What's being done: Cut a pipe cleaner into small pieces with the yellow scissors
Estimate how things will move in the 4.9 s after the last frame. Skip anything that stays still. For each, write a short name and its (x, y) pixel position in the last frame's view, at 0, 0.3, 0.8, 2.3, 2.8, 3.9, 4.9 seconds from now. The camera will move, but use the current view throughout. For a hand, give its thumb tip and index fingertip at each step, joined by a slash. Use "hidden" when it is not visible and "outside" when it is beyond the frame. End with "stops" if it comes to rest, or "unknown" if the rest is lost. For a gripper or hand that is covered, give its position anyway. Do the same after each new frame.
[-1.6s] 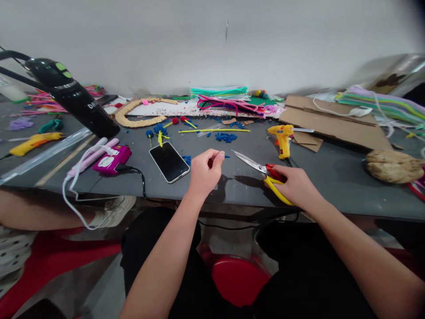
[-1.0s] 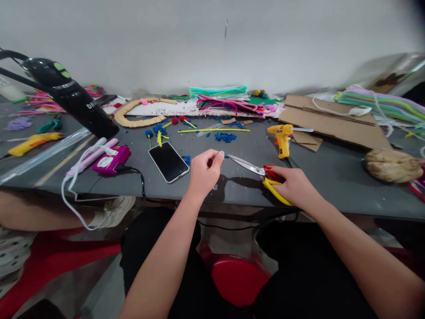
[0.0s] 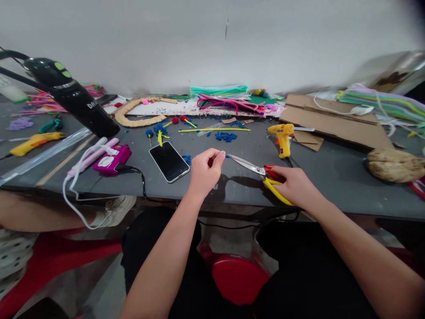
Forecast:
left hand: (226, 154)/(225, 162) (226, 154)/(225, 162) (225, 152)/(224, 163) (225, 154)/(225, 163) (217, 153)/(215, 162) (209, 138)/(207, 141) (224, 139)/(225, 141)
right hand: (268, 181)/(268, 182) (270, 181)/(268, 181) (269, 181)/(272, 183) (269, 182)/(270, 182) (270, 181)/(275, 183) (270, 178)/(272, 172) (273, 178)/(274, 172)

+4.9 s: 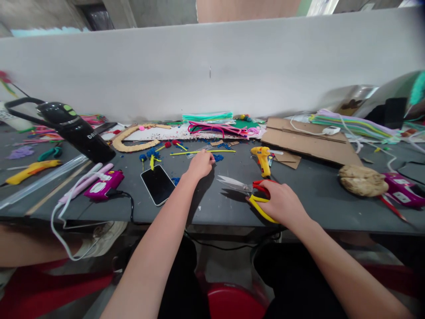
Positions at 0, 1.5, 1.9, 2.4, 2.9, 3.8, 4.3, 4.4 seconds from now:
left hand: (212, 161)/(213, 163) (210, 183)/(210, 185) (210, 183)/(211, 185) stops
right hand: (256, 198)/(257, 191) (252, 201)/(257, 198) (250, 201)/(256, 197) (253, 202)/(258, 200) (253, 200)/(254, 196) (255, 199)/(260, 200) stops

